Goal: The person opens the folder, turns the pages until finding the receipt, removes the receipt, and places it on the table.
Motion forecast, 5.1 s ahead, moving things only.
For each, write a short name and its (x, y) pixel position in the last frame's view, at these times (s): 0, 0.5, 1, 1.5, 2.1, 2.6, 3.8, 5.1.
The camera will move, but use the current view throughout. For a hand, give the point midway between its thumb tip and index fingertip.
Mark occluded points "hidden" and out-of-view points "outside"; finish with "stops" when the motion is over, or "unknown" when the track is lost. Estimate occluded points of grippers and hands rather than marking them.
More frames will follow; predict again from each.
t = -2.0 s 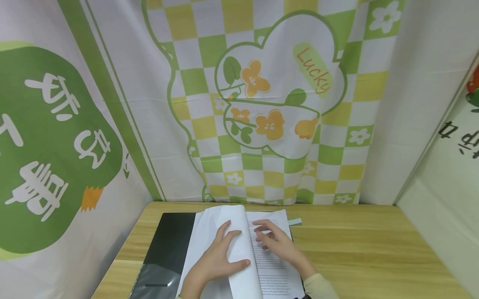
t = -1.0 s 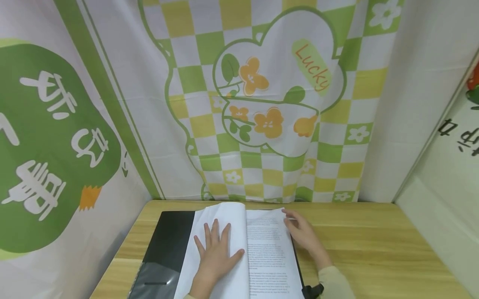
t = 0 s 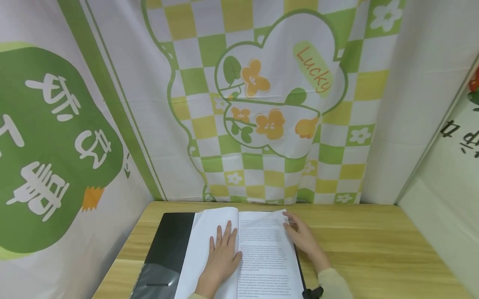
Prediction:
white printed page: (266, 254) (266, 254) (266, 254) (265, 254) (265, 253) (265, 253) (257, 249) (237, 246)
left hand: (242, 239) (240, 241) (241, 246) (241, 248) (240, 249) (240, 251) (244, 239) (246, 220)
right hand: (287, 217) (287, 218) (288, 218) (288, 216) (288, 214) (287, 214) (277, 206) (247, 225)

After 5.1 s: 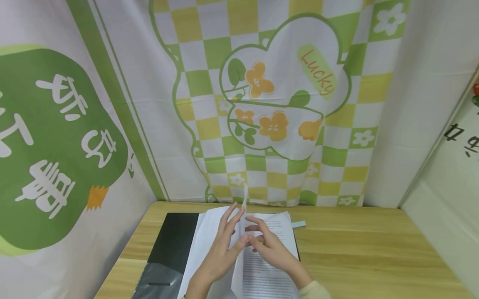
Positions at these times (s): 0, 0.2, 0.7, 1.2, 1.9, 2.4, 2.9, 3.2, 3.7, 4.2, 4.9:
white printed page: (241, 245) (240, 245) (241, 246) (235, 249) (233, 247) (227, 247) (223, 248) (219, 251) (219, 253) (217, 255) (214, 255)
left hand: (249, 221) (250, 225) (249, 233) (250, 239) (246, 239) (239, 238) (231, 238) (223, 240) (222, 243) (222, 257) (239, 246)
right hand: (250, 226) (247, 228) (249, 228) (250, 229) (277, 217) (290, 215) (291, 215) stops

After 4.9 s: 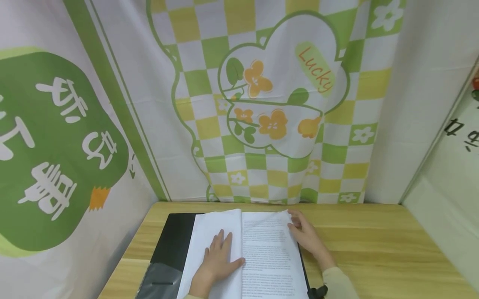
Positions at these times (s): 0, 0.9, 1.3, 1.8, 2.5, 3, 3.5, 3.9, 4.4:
white printed page: (270, 254) (270, 254) (271, 253) (270, 252) (269, 249) (265, 248) (261, 246) (257, 245) (249, 244)
right hand: (291, 217) (291, 214) (295, 209) (295, 205) (287, 205) (283, 205) (277, 206) (270, 209) (258, 217)

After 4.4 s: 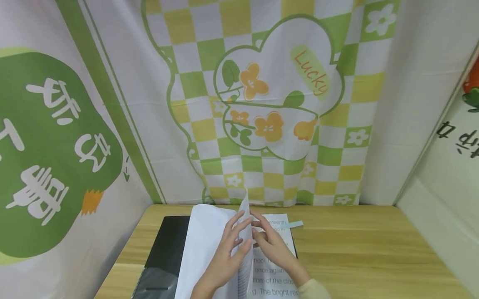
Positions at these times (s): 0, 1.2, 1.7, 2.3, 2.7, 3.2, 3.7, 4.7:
white printed page: (245, 248) (236, 248) (232, 247) (228, 247) (228, 247) (225, 248) (221, 251) (217, 256)
left hand: (253, 227) (248, 237) (248, 241) (243, 241) (239, 239) (235, 237) (230, 238) (226, 246)
right hand: (254, 219) (249, 226) (267, 222) (282, 220) (287, 218) (289, 217) (290, 217) (283, 227)

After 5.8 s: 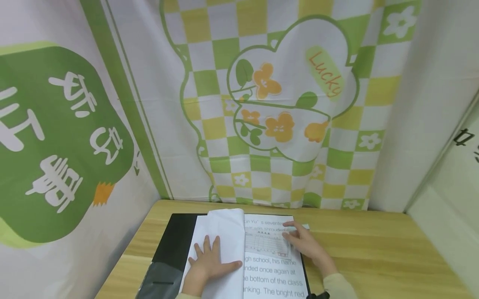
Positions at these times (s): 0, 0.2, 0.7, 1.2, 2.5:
small paper receipt: (267, 243) (268, 243) (267, 243) (272, 241) (320, 233)
left hand: (232, 247) (232, 247) (232, 247) (241, 244) (245, 246)
right hand: (286, 227) (286, 227) (287, 237) (292, 230) (342, 223)

